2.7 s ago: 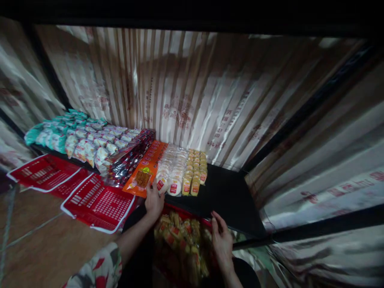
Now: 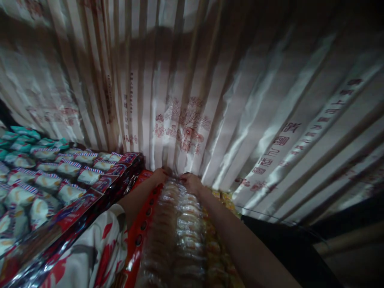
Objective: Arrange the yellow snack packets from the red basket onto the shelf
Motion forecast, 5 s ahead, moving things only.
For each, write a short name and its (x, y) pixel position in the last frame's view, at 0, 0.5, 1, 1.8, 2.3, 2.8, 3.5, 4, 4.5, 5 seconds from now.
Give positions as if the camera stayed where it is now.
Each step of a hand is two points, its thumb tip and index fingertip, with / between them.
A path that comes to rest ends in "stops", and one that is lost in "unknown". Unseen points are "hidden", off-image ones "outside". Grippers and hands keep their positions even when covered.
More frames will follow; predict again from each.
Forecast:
row of clear-wrapped white round cakes: (166, 220) (165, 223) (164, 223) (164, 228) (163, 226) (164, 226) (163, 226) (162, 227) (162, 229) (161, 232)
left hand: (168, 179)/(170, 178) (167, 179)/(168, 176) (168, 182)/(169, 183) (166, 180)/(167, 180) (166, 179)/(166, 180) (171, 185)/(167, 188) (169, 180)/(168, 184) (167, 188)/(164, 192) unknown
right hand: (181, 182)/(179, 183) (180, 181)/(178, 182) (181, 181)/(178, 181) (178, 182)/(176, 183) (178, 182)/(176, 183) (179, 182)/(177, 183) (178, 186)/(177, 187) (179, 185)/(178, 187) (175, 190)/(176, 191) (178, 191)/(178, 193)

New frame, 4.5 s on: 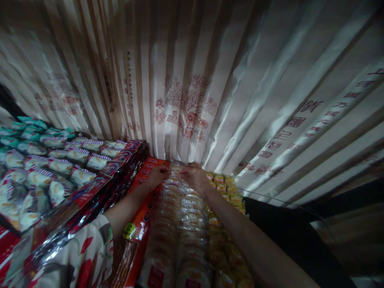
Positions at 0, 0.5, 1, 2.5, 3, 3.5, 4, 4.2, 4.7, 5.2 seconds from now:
row of clear-wrapped white round cakes: (168, 208) (167, 211) (167, 211) (167, 215) (167, 215) (166, 216) stops
right hand: (180, 174)/(181, 175) (182, 175)/(183, 177) (180, 179)/(180, 178) (181, 185)/(180, 188) (181, 185)/(179, 186) (178, 192)/(178, 194) (178, 190)/(178, 193) (178, 191)/(178, 192) (178, 197)/(179, 194) (180, 195)/(180, 198)

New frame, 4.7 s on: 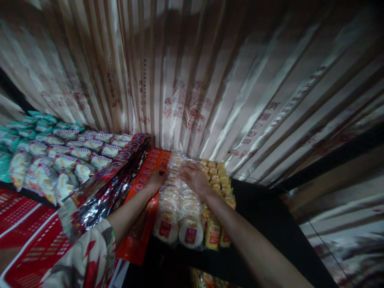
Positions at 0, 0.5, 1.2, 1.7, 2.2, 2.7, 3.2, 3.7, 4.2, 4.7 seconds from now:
right hand: (180, 177)/(181, 175) (181, 175)/(181, 178) (180, 181)/(180, 182) (180, 180)/(179, 182) (178, 188)/(179, 188) (178, 186)/(178, 188) (174, 191)/(176, 191) (177, 190)/(176, 191) (173, 198)/(175, 198) (173, 197)/(174, 199)

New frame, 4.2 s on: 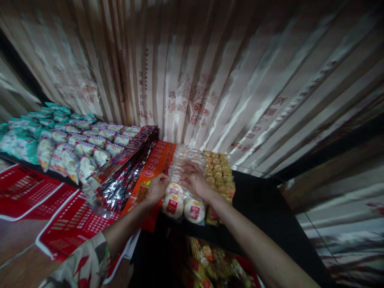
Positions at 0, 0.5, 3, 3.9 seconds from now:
left hand: (169, 178)/(168, 182) (169, 191)/(167, 192) (196, 148)/(197, 151) (196, 150)/(195, 152)
right hand: (180, 182)/(182, 182) (180, 181)/(180, 183) (202, 152)/(199, 153) (203, 153)/(200, 155)

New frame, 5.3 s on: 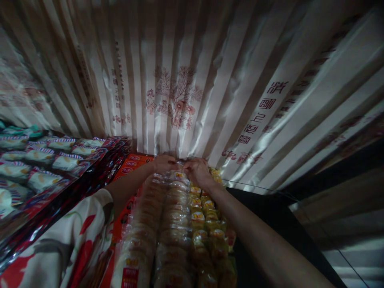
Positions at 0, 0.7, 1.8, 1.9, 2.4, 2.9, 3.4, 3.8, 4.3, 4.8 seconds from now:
row of clear-wrapped white round cakes: (176, 212) (176, 214) (176, 217) (175, 218) (175, 219) (174, 220) stops
left hand: (177, 167)/(175, 168) (174, 169)/(175, 168) (172, 176)/(172, 176) (172, 176)/(172, 176) (173, 180)/(172, 180) (172, 178)/(172, 180) (171, 176)/(172, 177) (171, 186)/(170, 187) (170, 185)/(169, 188) (171, 189)/(169, 191)
right hand: (185, 170)/(183, 171) (182, 178)/(183, 179) (182, 186)/(182, 191) (184, 185)/(183, 190) (186, 181)/(183, 184) (182, 191)/(181, 197) (186, 186)/(184, 189) (185, 185)/(184, 186) (177, 197)/(178, 199) (182, 193)/(181, 196)

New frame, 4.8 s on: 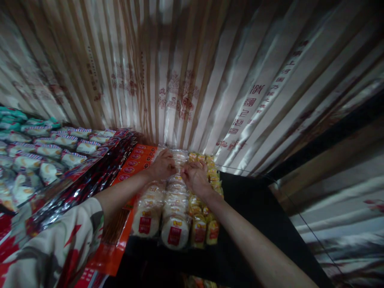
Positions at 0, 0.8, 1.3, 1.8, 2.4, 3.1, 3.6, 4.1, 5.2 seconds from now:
left hand: (175, 169)/(174, 171) (172, 168)/(173, 170) (173, 170)/(172, 170) (172, 176)/(171, 177) (171, 176)/(172, 174) (168, 179)/(169, 180) (170, 179)/(170, 175) (170, 191)/(170, 185) (171, 195)/(170, 188)
right hand: (184, 172)/(183, 174) (180, 180)/(179, 183) (181, 175)/(180, 178) (181, 184)/(180, 187) (184, 183)/(184, 186) (179, 193)/(180, 196) (180, 186)/(182, 190) (178, 197)/(179, 199) (176, 205)/(179, 204)

